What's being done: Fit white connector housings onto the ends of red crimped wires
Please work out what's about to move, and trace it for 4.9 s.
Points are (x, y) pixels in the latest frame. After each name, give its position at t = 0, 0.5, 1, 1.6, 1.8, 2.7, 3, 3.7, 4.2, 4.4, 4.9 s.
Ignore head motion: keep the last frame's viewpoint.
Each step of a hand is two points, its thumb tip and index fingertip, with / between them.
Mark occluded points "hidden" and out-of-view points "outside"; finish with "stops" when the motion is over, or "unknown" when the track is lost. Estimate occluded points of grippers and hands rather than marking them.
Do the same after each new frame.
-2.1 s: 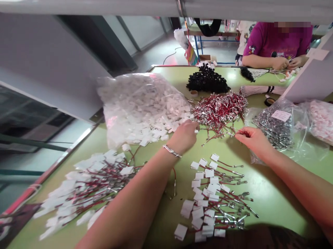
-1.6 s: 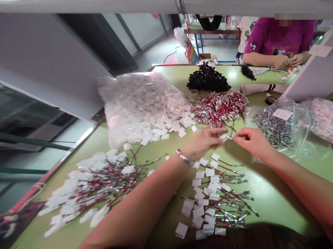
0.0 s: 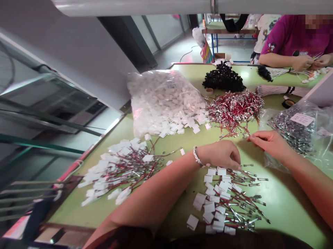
red crimped wire: (237, 172) (250, 177) stops
white connector housing: hidden (207, 124) (236, 138) (237, 133) (238, 135) (240, 141) (241, 160) (249, 167) stops
red crimped wire: (247, 139) (244, 140) (245, 143) (245, 142) (245, 141) (246, 143) (255, 170) (265, 175) stops
white connector housing: hidden hidden hidden hidden hidden hidden hidden (203, 126) (233, 133) (238, 135) (239, 136)
red crimped wire: hidden hidden hidden hidden hidden hidden (249, 133) (249, 135) (249, 139) (248, 139) (246, 141)
left hand: (241, 162)/(237, 165) (208, 127)/(209, 125) (238, 134)/(237, 132) (239, 135)/(236, 130) (240, 137)/(237, 131) (243, 141)/(237, 137) (241, 160)/(241, 156) (200, 128)/(203, 125) (233, 133)/(233, 132) (239, 136)/(240, 133) (240, 138)/(243, 135)
right hand: (250, 138)/(249, 143) (247, 142)/(247, 149) (247, 145)/(251, 154) (246, 141)/(246, 151) (248, 140)/(248, 151) (244, 144)/(249, 154) (250, 136)/(249, 143) (247, 145)/(248, 148) (250, 141)/(245, 143) (250, 141)/(246, 144) (247, 144)/(248, 152)

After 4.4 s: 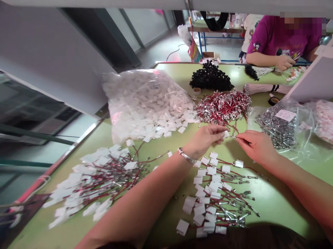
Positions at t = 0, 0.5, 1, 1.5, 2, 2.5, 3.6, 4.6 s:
white connector housing: (226, 134) (227, 135) (229, 140) (231, 150) (223, 163) stops
red crimped wire: (236, 138) (234, 139) (235, 142) (236, 151) (236, 171) hidden hidden hidden
white connector housing: hidden hidden hidden hidden hidden hidden (221, 129) (225, 136)
red crimped wire: hidden hidden hidden hidden (235, 127) (238, 133) (236, 137) (233, 138)
left hand: (227, 135)/(229, 132) (228, 137)/(231, 133) (228, 140)/(233, 137) (231, 149)/(234, 148) (222, 150)/(218, 157) (182, 124)/(181, 128) (220, 131)/(222, 125) (226, 132)/(224, 132)
right hand: (238, 140)/(234, 142) (236, 142)/(237, 150) (234, 144)/(239, 152) (233, 153)/(238, 161) (239, 129)/(240, 133) (242, 133)/(239, 135) (238, 134)/(237, 136) (235, 140)/(234, 143)

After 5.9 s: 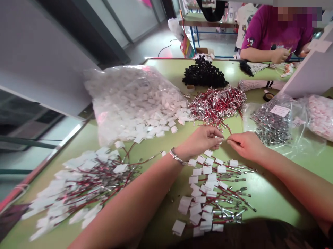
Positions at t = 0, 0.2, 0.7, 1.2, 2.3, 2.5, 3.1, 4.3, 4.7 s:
red crimped wire: (227, 140) (227, 142) (229, 137) (229, 136) (226, 136) (228, 134) (227, 132) (223, 151) (223, 152)
left hand: (223, 140)/(222, 139) (224, 142)/(223, 142) (224, 136)/(222, 134) (223, 140)/(221, 138) (225, 134)/(223, 144) (228, 137)/(227, 144) (225, 134)/(224, 139) (225, 138)/(224, 142) (229, 145)/(228, 151)
right hand: (228, 142)/(230, 147) (226, 143)/(232, 151) (228, 138)/(227, 146) (238, 133)/(234, 133) (232, 133)/(231, 136) (230, 135)/(229, 135) (232, 135)/(229, 136) (234, 138)/(236, 141) (238, 136)/(237, 136)

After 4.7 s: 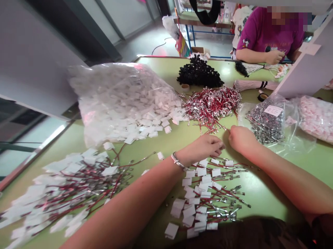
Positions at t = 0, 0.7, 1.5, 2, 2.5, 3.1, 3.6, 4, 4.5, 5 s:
white connector housing: hidden hidden hidden hidden hidden hidden (206, 125) (217, 131) (222, 137) (216, 151)
red crimped wire: hidden hidden (214, 128) (222, 133) (227, 139) (240, 120) (231, 126) (227, 133) (227, 137) (231, 150)
left hand: (225, 146)/(224, 151) (223, 134)/(223, 140) (214, 125)/(216, 133) (220, 135)/(220, 144) (223, 147)/(222, 147) (169, 129)/(173, 128) (207, 125)/(205, 121) (218, 133)/(215, 130) (221, 139)/(220, 138) (219, 152)/(227, 150)
right hand: (233, 136)/(233, 136) (233, 130)/(233, 131) (247, 132)/(246, 132) (226, 135)/(223, 137) (226, 147)/(231, 150) (241, 125)/(238, 122) (232, 127)/(234, 134) (229, 134)/(230, 140) (226, 137)/(228, 143) (250, 129)/(248, 132)

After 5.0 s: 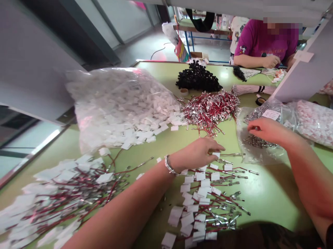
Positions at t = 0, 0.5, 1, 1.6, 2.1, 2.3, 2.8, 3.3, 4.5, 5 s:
white connector housing: (216, 155) (212, 163) stops
red crimped wire: (231, 154) (224, 172) stops
white connector housing: hidden hidden hidden hidden hidden hidden (178, 126) (210, 133) (218, 146) hidden
red crimped wire: hidden (213, 129) (222, 133) (223, 140) (222, 141) (233, 126) (226, 135) (224, 136) (224, 147) hidden
left hand: (219, 157)/(227, 154) (216, 136)/(215, 135) (218, 135)/(221, 137) (220, 141)/(220, 145) (223, 148)/(218, 143) (184, 126)/(184, 125) (179, 129)/(178, 127) (212, 133)/(214, 129) (221, 148)/(223, 147) (209, 138)/(215, 138)
right hand: (249, 133)/(247, 136) (246, 130)/(245, 131) (226, 135)/(224, 136) (225, 140)/(227, 146) (222, 146)/(227, 151) (233, 132)/(234, 135) (228, 136)/(228, 142) (228, 136)/(229, 143) (228, 146)/(230, 151) (248, 134)/(249, 136)

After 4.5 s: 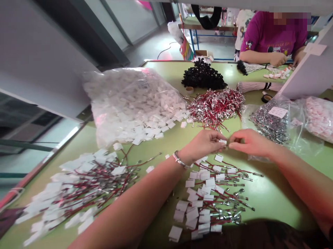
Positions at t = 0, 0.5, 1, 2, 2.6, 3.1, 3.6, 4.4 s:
red crimped wire: hidden (216, 128) (214, 124) (226, 134) (228, 141) (239, 117) (232, 124) (229, 133)
white connector housing: hidden hidden hidden hidden hidden hidden (189, 116) (218, 132)
left hand: (225, 144)/(228, 144) (214, 135)/(219, 135) (213, 123)/(216, 124) (224, 134)/(225, 139) (224, 143)/(225, 145) (188, 120)/(184, 120) (193, 120)/(195, 113) (219, 132)/(221, 127)
right hand: (233, 143)/(234, 148) (253, 131)/(254, 133) (252, 129)/(253, 132) (230, 136)/(229, 137) (228, 142)/(232, 146) (242, 123)/(239, 122) (237, 128)/(237, 131) (233, 136)/(233, 140)

